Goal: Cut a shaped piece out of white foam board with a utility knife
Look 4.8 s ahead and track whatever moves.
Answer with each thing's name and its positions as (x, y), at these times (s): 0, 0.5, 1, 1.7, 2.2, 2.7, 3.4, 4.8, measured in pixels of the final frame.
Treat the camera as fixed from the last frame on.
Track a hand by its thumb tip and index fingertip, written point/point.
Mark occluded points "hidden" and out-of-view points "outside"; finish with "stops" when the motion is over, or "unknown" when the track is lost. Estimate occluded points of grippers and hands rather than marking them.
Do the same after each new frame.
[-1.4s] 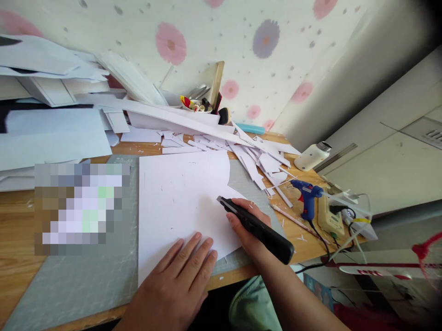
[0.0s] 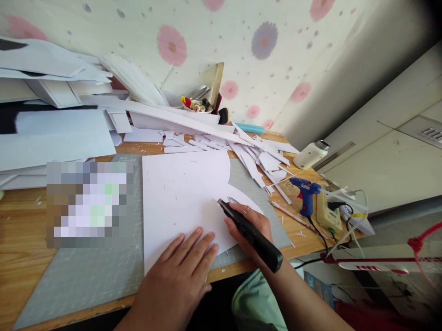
black utility knife: (251, 234) (256, 250) (261, 245) (258, 253) (266, 269) (273, 281) (291, 283) (247, 234)
right hand: (228, 220)/(228, 208) (233, 233)/(233, 219) (237, 230)/(238, 217) (236, 236)/(237, 224) (243, 252)/(245, 239) (251, 264)/(250, 251) (262, 263)/(266, 249) (231, 227)/(230, 217)

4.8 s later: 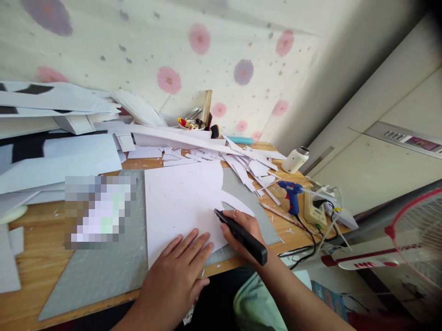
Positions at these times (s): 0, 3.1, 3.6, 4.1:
black utility knife: (242, 235) (217, 216) stops
long narrow white foam strip: (188, 140) (176, 133) stops
right hand: (224, 226)/(222, 217) (227, 142)/(225, 144) stops

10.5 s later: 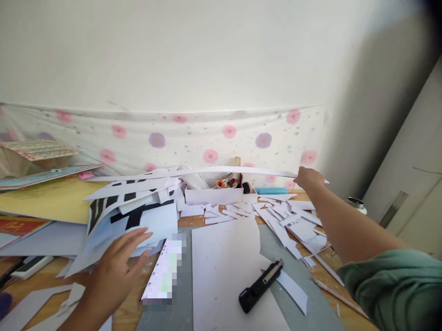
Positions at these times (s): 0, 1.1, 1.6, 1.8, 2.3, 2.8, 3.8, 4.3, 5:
black utility knife: (261, 286) (316, 270) (309, 303) (305, 299) (306, 301) (312, 304) (280, 300) (278, 299) (280, 310)
left hand: (145, 248)/(149, 234) outside outside outside outside outside outside outside outside
right hand: (295, 180)/(298, 176) (292, 274)/(290, 259) (287, 287)/(288, 272) (282, 285)/(284, 273) (288, 290)/(288, 273) (291, 282)/(294, 262) (266, 290)/(260, 270) (265, 291)/(258, 269) (268, 298)/(257, 276)

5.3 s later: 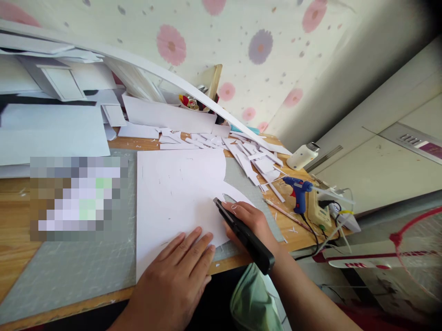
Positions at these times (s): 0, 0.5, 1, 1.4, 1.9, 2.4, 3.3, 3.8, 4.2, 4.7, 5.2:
black utility knife: (244, 235) (256, 258) (257, 220) (247, 222) (244, 226) (256, 248) (288, 299) (286, 244) (274, 231) (268, 222) (268, 224)
left hand: (209, 269)/(217, 249) (210, 270)/(217, 248) (207, 267)/(219, 246) (209, 269)/(219, 246) (207, 266)/(218, 245) (209, 267)/(218, 244) (205, 268)/(218, 244) (198, 275)/(208, 251) (209, 272)/(224, 248) (213, 263)/(224, 244) (213, 263)/(224, 244)
right hand: (228, 223)/(220, 208) (237, 240)/(227, 224) (232, 212)/(235, 202) (225, 211)/(225, 199) (224, 214)/(222, 202) (232, 234)/(229, 221) (261, 279)/(259, 260) (267, 246)/(256, 224) (244, 226)/(244, 232) (239, 220)/(242, 226) (239, 222)/(240, 228)

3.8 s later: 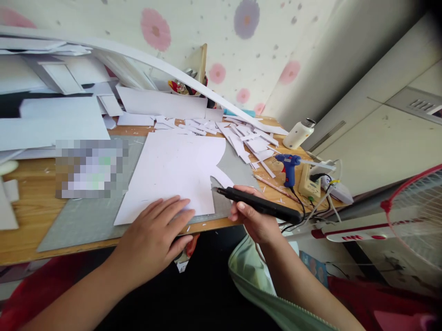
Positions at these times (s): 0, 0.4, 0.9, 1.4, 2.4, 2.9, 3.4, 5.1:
black utility knife: (258, 203) (250, 195) (246, 189) (247, 191) (244, 191) (249, 190) (259, 192) (263, 198)
left hand: (186, 231)/(194, 214) (196, 231)/(209, 213) (199, 224)/(210, 210) (200, 224)/(209, 210) (197, 222)/(210, 211) (195, 223)/(209, 211) (195, 225)/(205, 212) (157, 233)/(166, 213)
right hand: (239, 204)/(235, 190) (223, 191)/(225, 198) (220, 188)/(224, 195) (221, 190)/(223, 197) (217, 190)/(222, 197) (222, 190)/(227, 197) (232, 190)/(233, 197) (236, 196)/(240, 194)

